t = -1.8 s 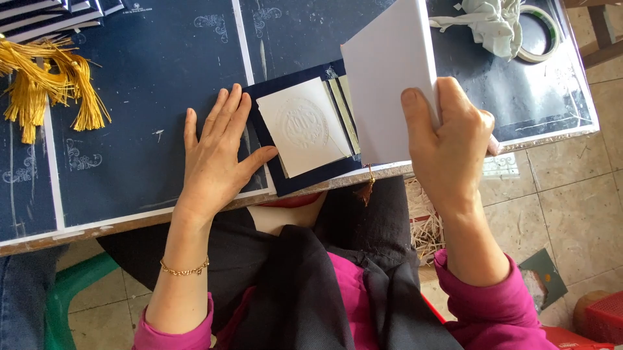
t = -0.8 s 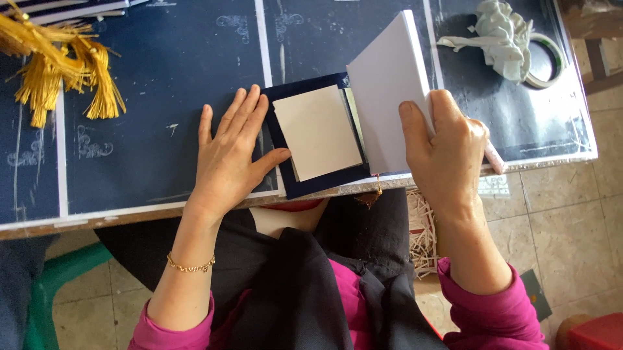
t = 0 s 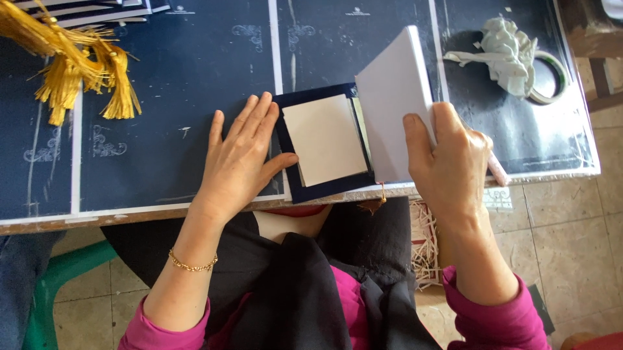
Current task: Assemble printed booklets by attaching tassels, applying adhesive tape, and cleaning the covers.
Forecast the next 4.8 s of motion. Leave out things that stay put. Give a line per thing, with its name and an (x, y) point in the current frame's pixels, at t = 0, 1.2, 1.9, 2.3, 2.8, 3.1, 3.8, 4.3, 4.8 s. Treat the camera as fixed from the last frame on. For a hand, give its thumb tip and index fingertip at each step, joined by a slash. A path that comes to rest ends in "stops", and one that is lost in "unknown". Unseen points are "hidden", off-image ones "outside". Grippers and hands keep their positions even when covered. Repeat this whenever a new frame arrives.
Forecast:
right hand: (417, 118)/(437, 144) (413, 116)/(435, 141) (400, 110)/(420, 129) (396, 114)/(404, 118) (398, 115)/(404, 120) (398, 117)/(408, 126) (394, 115)/(402, 119) (390, 114)/(399, 118) (397, 113)/(407, 121)

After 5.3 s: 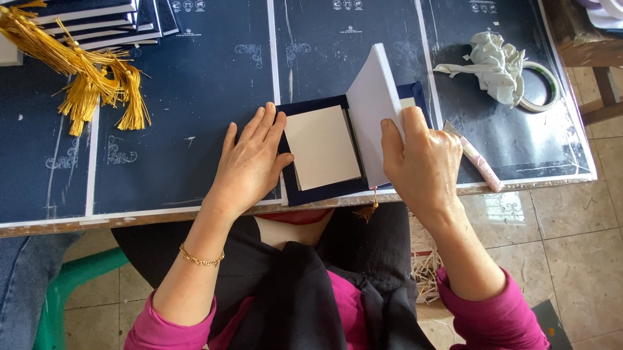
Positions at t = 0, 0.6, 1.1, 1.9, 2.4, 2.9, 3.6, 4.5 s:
navy-covered booklet with tassel: (356, 137) (358, 138) (358, 139) (388, 124) (397, 136) (357, 149) (337, 150) (336, 148)
left hand: (291, 160)/(283, 118) (292, 158)/(285, 117) (292, 157)/(283, 117) (401, 83)/(368, 17) (400, 89)/(397, 51) (340, 96)/(335, 71) (310, 95)/(310, 80) (314, 94)/(314, 79)
right hand: (391, 124)/(399, 130) (389, 125)/(397, 127) (389, 125)/(397, 129) (377, 128)/(392, 89) (427, 131)/(429, 101) (375, 171)/(390, 138) (382, 165)/(383, 165) (371, 169)/(388, 175)

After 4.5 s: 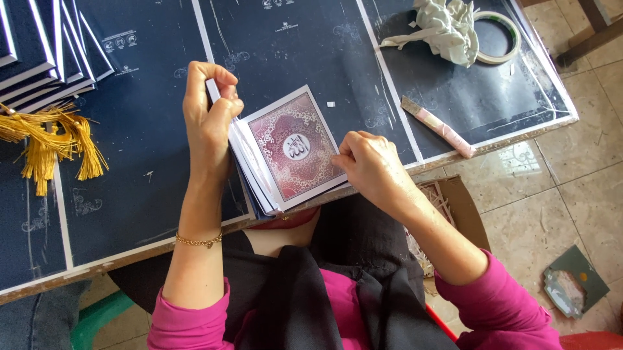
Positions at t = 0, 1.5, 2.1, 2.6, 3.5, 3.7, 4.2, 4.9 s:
navy-covered booklet with tassel: (284, 149) (280, 153) (267, 160) (273, 163) (256, 157) (248, 164) (246, 164) (256, 162)
crumpled pale cloth: (445, 29) (445, 29) (445, 29) (445, 29) (253, 98) (255, 188) (249, 184) (306, 98)
left hand: (235, 104)/(231, 89) (238, 106)/(229, 87) (233, 107)/(225, 90) (226, 112)/(220, 97) (209, 88)/(213, 90) (228, 90)/(233, 87) (213, 95)/(217, 95) (212, 92)/(218, 93)
right hand: (334, 160)/(351, 162) (331, 151)/(341, 136) (258, 155)/(273, 98) (369, 175)/(347, 145) (268, 109)/(248, 108) (272, 216)/(262, 227) (276, 207)/(263, 220) (307, 114)/(303, 117)

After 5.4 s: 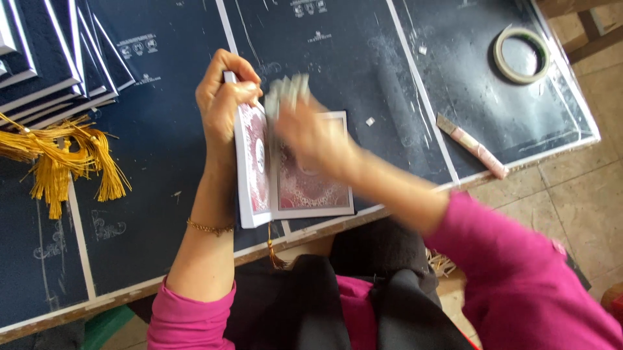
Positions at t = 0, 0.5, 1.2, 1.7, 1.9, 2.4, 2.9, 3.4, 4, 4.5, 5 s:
navy-covered booklet with tassel: (287, 167) (291, 155) (288, 161) (292, 160) (280, 159) (296, 166) (296, 162) (295, 160) (293, 161) (290, 161) (286, 160)
crumpled pale cloth: (286, 99) (285, 151) (379, 31) stops
left hand: (251, 90)/(252, 87) (254, 84)/(256, 85) (220, 84)/(220, 84) (265, 67)/(261, 51) (244, 99)/(238, 73) (232, 148)/(206, 123) (221, 147)/(213, 150) (204, 149)/(220, 136) (239, 171)/(188, 129) (265, 166)/(250, 188) (237, 177)/(225, 192)
right hand: (297, 126)/(270, 97) (290, 184)/(276, 181) (373, 151)/(373, 113) (293, 179)/(297, 144) (289, 185)/(295, 124) (347, 157)/(334, 107) (337, 157)/(327, 105) (328, 155)/(320, 109) (330, 154)/(324, 107) (327, 159)/(317, 108) (330, 153)/(321, 110)

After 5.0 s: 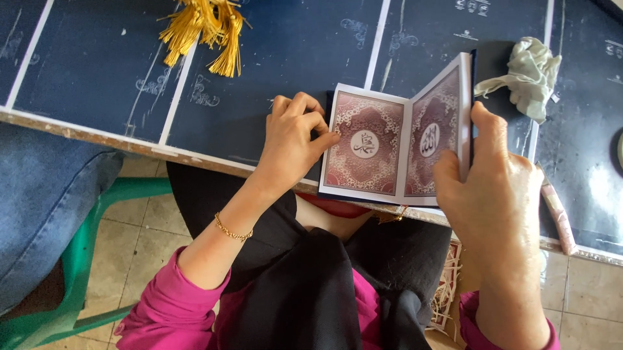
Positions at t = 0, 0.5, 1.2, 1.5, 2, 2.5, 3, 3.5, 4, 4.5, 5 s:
navy-covered booklet with tassel: (401, 144) (395, 141) (397, 141) (396, 141) (395, 141) (397, 144) (399, 142) (403, 144) (403, 144) (400, 150) (394, 158)
left hand: (339, 136)/(321, 143) (336, 139)/(317, 146) (336, 136)/(319, 143) (333, 136)/(319, 140) (337, 142)/(320, 142) (343, 98)/(339, 102) (326, 82)/(326, 97) (337, 93)/(331, 88) (351, 110)/(402, 92) (383, 163)/(407, 130) (334, 212)/(361, 173)
right hand: (456, 158)/(475, 115) (454, 155)/(464, 111) (437, 148)/(449, 102) (438, 149)/(448, 110) (445, 149)/(452, 113) (439, 150)/(450, 109) (447, 149)/(454, 115) (458, 154)/(466, 112) (451, 154)/(459, 105) (445, 158)/(455, 113) (443, 170)/(451, 123)

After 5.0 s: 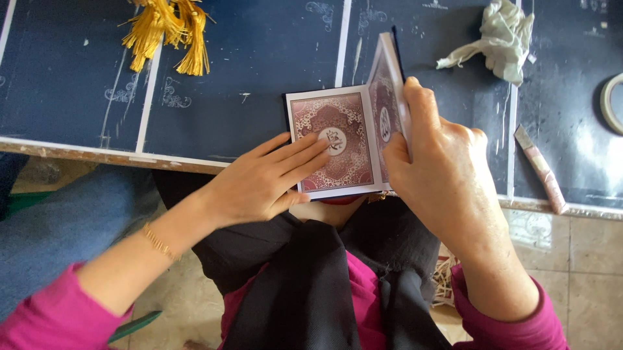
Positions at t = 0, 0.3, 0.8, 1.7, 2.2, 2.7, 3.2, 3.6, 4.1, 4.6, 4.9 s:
navy-covered booklet with tassel: (360, 136) (360, 136) (361, 135) (358, 136) (357, 132) (356, 130) (359, 137) (368, 140) (372, 139) (373, 141) (384, 144)
left hand: (310, 199)/(331, 156) (303, 199)/(310, 183) (304, 195)/(301, 194) (297, 216)/(319, 134) (306, 214)/(297, 176) (374, 164)/(365, 120) (314, 125)/(304, 80) (359, 108)/(352, 66) (303, 156)/(301, 113) (414, 142)/(409, 93) (347, 201)/(349, 145)
right hand: (408, 142)/(409, 91) (410, 140)/(409, 90) (409, 140)/(407, 91) (404, 144)/(405, 92) (403, 138)/(402, 88) (403, 137)/(399, 90) (408, 143)/(409, 92) (418, 144)/(417, 100) (454, 149)/(463, 112) (426, 148)/(446, 115) (513, 85)/(516, 58)

